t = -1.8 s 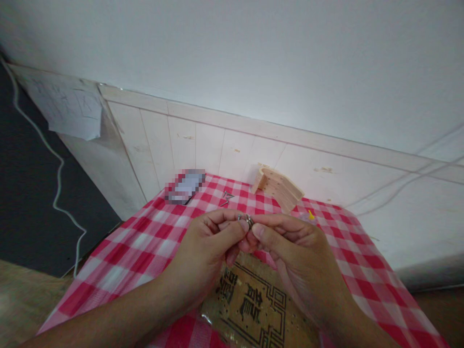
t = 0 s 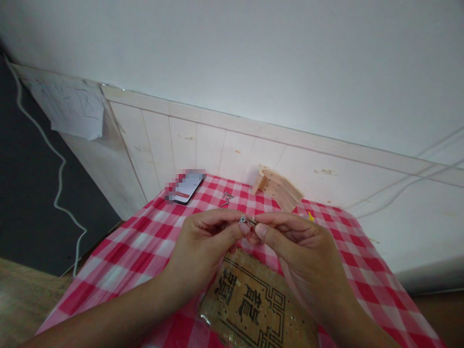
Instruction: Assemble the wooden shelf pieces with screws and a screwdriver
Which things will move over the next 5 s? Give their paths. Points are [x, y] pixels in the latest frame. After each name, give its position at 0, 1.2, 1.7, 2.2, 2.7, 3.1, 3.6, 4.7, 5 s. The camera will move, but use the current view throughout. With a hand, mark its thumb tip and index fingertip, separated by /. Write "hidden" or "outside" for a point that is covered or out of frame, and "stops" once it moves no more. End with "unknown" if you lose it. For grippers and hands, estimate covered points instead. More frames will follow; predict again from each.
silver screw: [243, 220] [245, 231] [245, 230] [244, 229] [243, 229] [242, 231] hidden hidden hidden
metal screwdriver bit: [252, 223] [252, 231] [253, 231] [252, 229] [255, 230] [256, 232] [255, 231] [257, 225] [257, 231]
metal screwdriver bit: [253, 219] hidden hidden hidden [257, 227] [257, 229] [255, 227] [256, 222] [255, 228]
left hand: [260, 225]/[257, 225] [252, 230]/[261, 232] [252, 230]/[260, 230] [247, 227]/[256, 226] [247, 230]/[256, 229] [245, 228]/[252, 223] [244, 229]/[260, 223] [244, 223]/[253, 225] [247, 226]/[258, 232]
right hand: [254, 227]/[256, 220] [248, 232]/[251, 229] [248, 233]/[250, 229] [253, 233]/[257, 226] [259, 235]/[262, 229] [261, 234]/[263, 230] [268, 233]/[263, 231] [269, 228]/[262, 227] [269, 232]/[259, 230]

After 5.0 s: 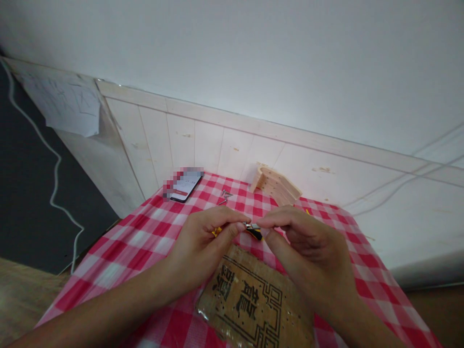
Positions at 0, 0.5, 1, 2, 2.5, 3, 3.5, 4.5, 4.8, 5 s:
left hand: [244, 222]/[255, 228] [248, 229]/[257, 239] [243, 228]/[255, 231] [248, 229]/[252, 239] [244, 229]/[248, 237] [246, 229]/[248, 237] [244, 224]/[251, 227] [243, 225]/[249, 230] [242, 224]/[247, 225] [238, 212]/[239, 216]
right hand: [267, 228]/[256, 226] [271, 229]/[259, 229] [266, 231]/[248, 226] [267, 228]/[262, 223] [265, 228]/[261, 222] [266, 227]/[259, 221] [270, 230]/[260, 238] [268, 234]/[258, 248] [267, 231]/[257, 241] [263, 221]/[261, 221]

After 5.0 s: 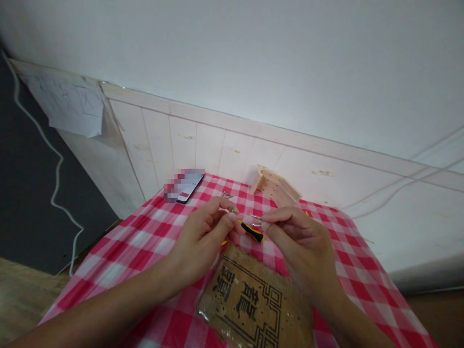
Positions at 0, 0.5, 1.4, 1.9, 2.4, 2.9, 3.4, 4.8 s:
silver screw: [232, 212] [238, 223] hidden hidden hidden hidden hidden [237, 262]
metal screwdriver bit: hidden hidden [227, 207] [236, 209] [234, 215] [235, 214] [235, 215] hidden
left hand: [239, 214]/[240, 218] [245, 225]/[248, 228] [225, 196]/[227, 204] [236, 201]/[235, 213] [231, 210]/[236, 222] [232, 207]/[238, 222] [232, 209]/[236, 221] [237, 263]/[245, 270]
right hand: [264, 223]/[262, 223] [250, 223]/[254, 223] [255, 221]/[248, 221] [255, 221]/[249, 224] [253, 223]/[249, 223] [253, 223]/[249, 223] [251, 224]/[247, 224] [249, 231]/[240, 224]

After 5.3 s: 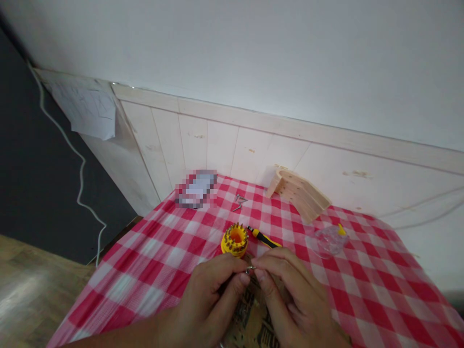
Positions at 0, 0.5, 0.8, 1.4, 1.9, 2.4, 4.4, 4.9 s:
silver screw: [246, 272] [244, 268] [243, 269] [242, 266] [243, 266] [245, 267] [250, 285] [250, 283]
left hand: [246, 275]/[257, 287] [245, 269]/[253, 281] [244, 269]/[252, 281] [241, 266]/[245, 282] [242, 266]/[251, 281] [242, 265]/[247, 283] [247, 287]/[249, 305] [247, 283]/[251, 301]

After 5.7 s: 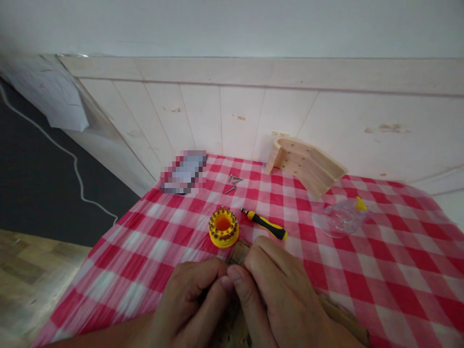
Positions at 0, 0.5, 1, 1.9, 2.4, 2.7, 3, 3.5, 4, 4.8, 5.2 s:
silver screw: [230, 272] [230, 270] [230, 268] [230, 264] [230, 265] [221, 264] [138, 191] [198, 243] hidden hidden hidden
metal screwdriver bit: [238, 264] [248, 251] [257, 239] [260, 222] [260, 225] [279, 214] [314, 198] [341, 204] [337, 242] [307, 261] [313, 270]
yellow bit holder: [223, 227] [223, 227] [223, 227] [223, 227] [223, 227] [223, 227] [223, 227] [223, 227] [223, 227] [225, 227] [230, 215]
left hand: [233, 277]/[227, 312] [235, 278]/[234, 300] [233, 271]/[234, 292] [235, 268]/[239, 281] [238, 270]/[240, 279] [225, 264]/[235, 266] [148, 197]/[167, 204] [200, 261]/[213, 254] [265, 219]/[266, 222] [236, 250]/[219, 243] [228, 248]/[221, 199]
right hand: [242, 265]/[239, 283] [240, 266]/[239, 287] [264, 224]/[264, 253] [259, 221]/[259, 211] [264, 227]/[249, 220] [265, 214]/[266, 220] [305, 178]/[317, 188] [323, 185]/[341, 191] [318, 237]/[313, 223] [312, 264]/[303, 271] [319, 228]/[311, 246]

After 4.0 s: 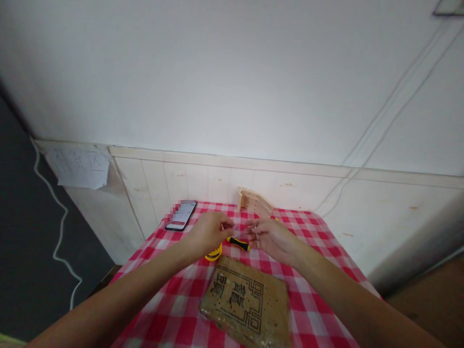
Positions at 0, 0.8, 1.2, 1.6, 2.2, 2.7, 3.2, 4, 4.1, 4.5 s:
metal screwdriver bit: [256, 232] [257, 257] [261, 262] [261, 262] [261, 262] hidden hidden hidden hidden hidden
yellow bit holder: [214, 252] [212, 247] [214, 245] [213, 239] [210, 231] [214, 233] [213, 235] [213, 239] stops
clear plastic cover with yellow tip: [273, 230] [273, 230] [273, 230] [273, 230] [275, 227] [241, 212] [221, 217] [222, 223] stops
left hand: [232, 230]/[233, 233] [221, 246]/[212, 245] [215, 260]/[209, 229] [216, 247]/[215, 233] [218, 235]/[211, 226] [218, 238]/[213, 226] [218, 239]/[216, 223] [223, 247]/[215, 217] [222, 247]/[213, 216] [225, 250]/[216, 218]
right hand: [251, 232]/[249, 227] [260, 258]/[256, 263] [260, 236]/[258, 248] [240, 234]/[242, 241] [272, 223]/[281, 221] [239, 205]/[241, 207] [220, 213]/[221, 209] [219, 213]/[225, 220] stops

